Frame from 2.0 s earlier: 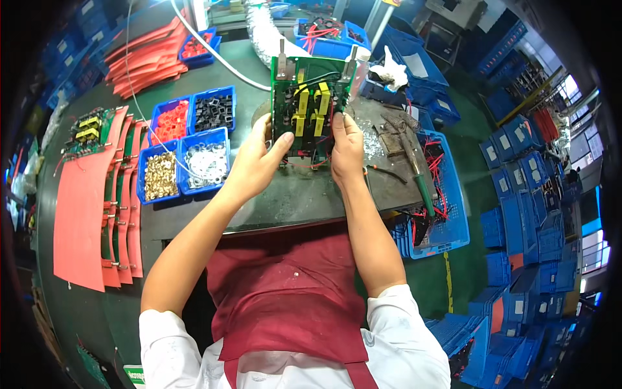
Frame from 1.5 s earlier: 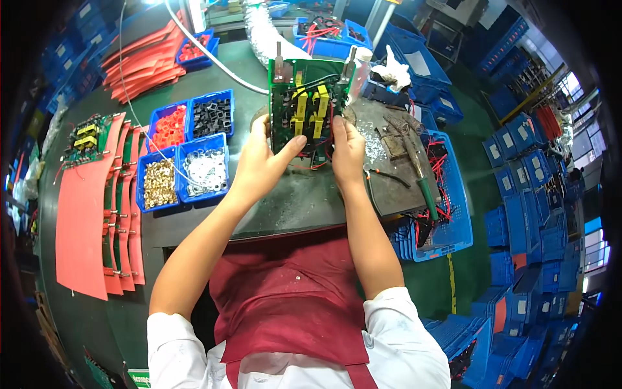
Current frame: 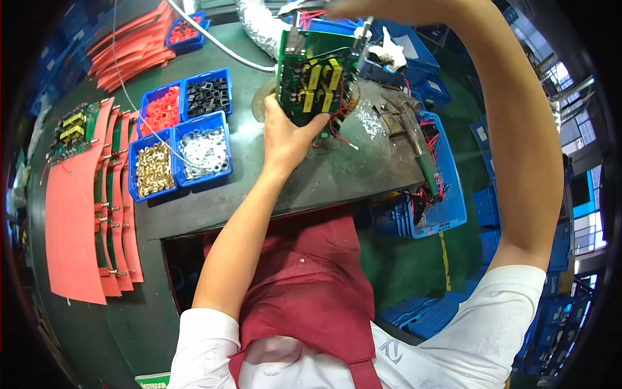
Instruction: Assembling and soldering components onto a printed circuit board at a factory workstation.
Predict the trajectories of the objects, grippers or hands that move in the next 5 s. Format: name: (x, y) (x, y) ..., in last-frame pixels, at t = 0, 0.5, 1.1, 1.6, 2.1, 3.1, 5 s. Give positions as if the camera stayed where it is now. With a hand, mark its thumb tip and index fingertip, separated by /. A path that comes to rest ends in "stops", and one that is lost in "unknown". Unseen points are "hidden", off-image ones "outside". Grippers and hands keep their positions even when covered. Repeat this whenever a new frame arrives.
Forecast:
green circuit board with yellow transformers: (317, 84) (322, 82) (329, 83) (324, 85) stops
small black plastic bushing: hidden hidden hidden hidden hidden (363, 8) (351, 39)
left hand: (327, 116)/(291, 98) (339, 117)/(303, 99) (352, 119)/(321, 102) (203, 84)/(203, 78) (156, 105)/(160, 102) (165, 101)/(164, 95) (324, 43)/(313, 33)
right hand: outside outside (486, 35)/(480, 9) (381, 167)/(394, 149) (214, 97)/(214, 98) (378, 7)/outside (390, 70)/(389, 50)

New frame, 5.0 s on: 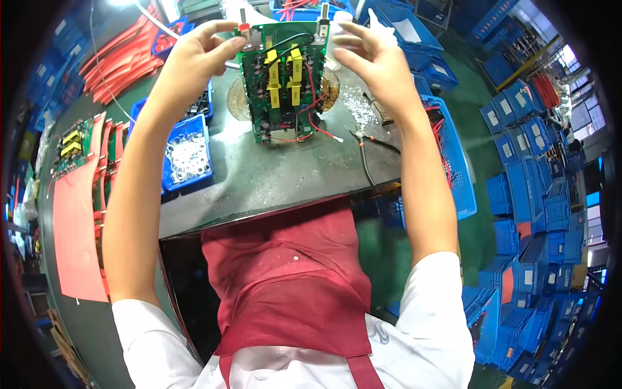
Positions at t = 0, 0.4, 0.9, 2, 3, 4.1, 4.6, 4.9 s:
black fan panel with red wires: hidden hidden hidden (518, 197) (186, 184) (180, 166) (184, 106) (228, 33)
small red plastic bushing: (244, 28) hidden hidden hidden (213, 43) stops
left hand: (245, 39)/(242, 30) (338, 181)/(350, 172) (394, 191)/(403, 181) (411, 209)/(412, 201) (192, 205)/(178, 157) (185, 181)/(176, 159) (149, 133)/(150, 99) (207, 36)/(224, 9)
right hand: (335, 50)/(337, 28) (455, 175)/(453, 174) (430, 194)/(431, 194) (529, 207)/(533, 212) (200, 290)/(200, 223) (193, 188)/(199, 180) (175, 147)/(174, 157) (226, 91)/(214, 106)

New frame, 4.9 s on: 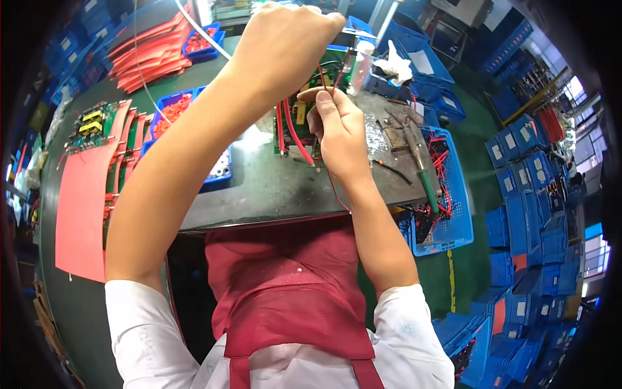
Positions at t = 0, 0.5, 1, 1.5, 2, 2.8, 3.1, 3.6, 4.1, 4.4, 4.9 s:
black fan panel with red wires: (330, 44) (346, 57) (349, 67) (294, 46) (262, 46) (275, 46) (286, 45) (319, 50) (333, 54) (335, 56) (320, 43)
black-handled cutting pliers: (385, 167) (385, 167) (385, 167) (385, 167) (377, 168) (378, 31) outside (377, 41) (379, 39) (377, 36) (421, 114)
left hand: (312, 40)/(329, 23) (321, 56)/(331, 46) (325, 73)/(329, 54) (331, 71)/(331, 61) (261, 57)/(254, 43) (270, 69)/(263, 52) (278, 68)/(272, 56) (317, 73)/(319, 58) (346, 83)/(349, 54) (339, 82)/(348, 58) (313, 68)/(316, 57)
right hand: (319, 90)/(300, 101) (337, 109)/(328, 112) (340, 116)/(337, 119) (377, 143)/(383, 137) (331, 200)/(350, 158) outside/(261, 10) outside (384, 46)/(363, 12) (396, 26)/(372, 41) (387, 29)/(370, 39) (398, 123)/(414, 100)

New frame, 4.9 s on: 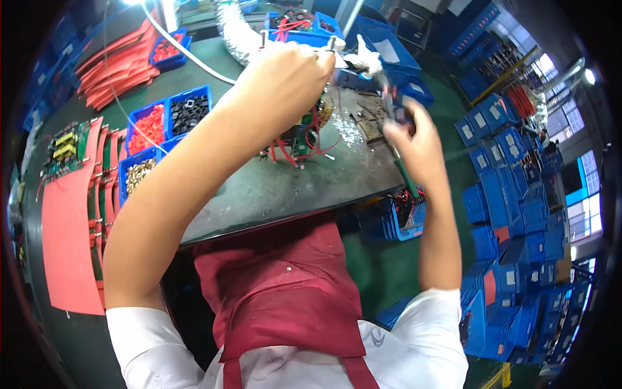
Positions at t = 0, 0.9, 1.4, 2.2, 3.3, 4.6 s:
black fan panel with red wires: (301, 47) (269, 53) (269, 53) (269, 53) (269, 53) (249, 47)
black-handled cutting pliers: (395, 107) (347, 174) stops
left hand: (304, 76)/(307, 64) (98, 132)/(97, 123) (102, 211)/(102, 208) (106, 200)/(107, 199) outside/(241, 6) (226, 87)/(224, 75)
right hand: (386, 125)/(398, 100) (148, 192)/(149, 187) (120, 190)/(122, 184) (192, 25)/(205, 24) (245, 12)/outside (179, 1)/(197, 16)

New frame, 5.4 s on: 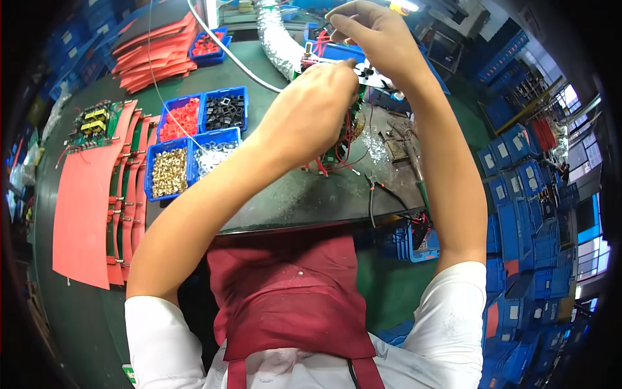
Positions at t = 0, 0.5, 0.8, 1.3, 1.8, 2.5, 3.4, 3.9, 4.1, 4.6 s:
green circuit board with yellow transformers: (342, 136) (342, 136) (342, 136) (342, 136) (342, 136) (348, 126) (319, 126) (258, 172) (281, 182) (294, 188)
black fan panel with red wires: (352, 72) (344, 74) (353, 77) (347, 81) (345, 81) (354, 80) (310, 81) (231, 222) (257, 236) (270, 239)
left hand: (347, 92)/(345, 79) (371, 48)/(348, 47) (360, 93)/(339, 73) (356, 98)/(342, 72) (351, 92)/(329, 77) (355, 93)/(332, 77) (318, 102)/(306, 77) (261, 227)/(238, 191) (286, 240)/(265, 209) (296, 243)/(282, 218)
right hand: (342, 25)/(334, 23) (382, 45)/(376, 34) (378, 65)/(376, 59) (376, 67)/(368, 59) (364, 67)/(377, 66) (399, 75)/(376, 67) (397, 131)/(393, 124) (326, 191)/(321, 188) (330, 190)/(330, 181) (318, 202)/(316, 193)

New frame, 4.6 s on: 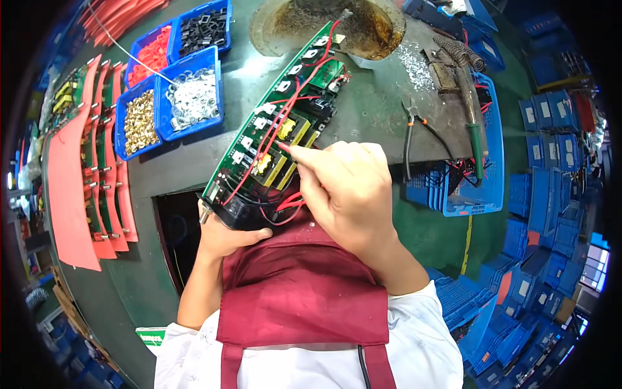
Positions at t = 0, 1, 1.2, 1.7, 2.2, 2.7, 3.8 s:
green circuit board with yellow transformers: (280, 126) (302, 126) (323, 106) (302, 106) (287, 110) stops
black fan panel with red wires: (241, 210) (258, 214) (270, 187) (260, 174) (224, 160) stops
green-handled soldering iron: (472, 123) (472, 123) (472, 123) (469, 121) (469, 125) (469, 147) (380, 140)
strand of silver solder wire: (151, 70) (151, 70) (151, 70) (151, 70) (172, 77) (157, 89) (273, 116)
left hand: (271, 229)/(253, 183) (279, 232)/(262, 158) (273, 184)/(300, 133) (255, 156)/(289, 130) (145, 85)/(143, 80) (131, 93)/(127, 84) (201, 122)/(203, 118)
right hand: (306, 167)/(298, 153) (316, 152)/(329, 147) (345, 134)/(359, 129) (467, 135)/(483, 136) (468, 137)/(481, 137) (478, 170)/(483, 159) (412, 153)/(413, 144)

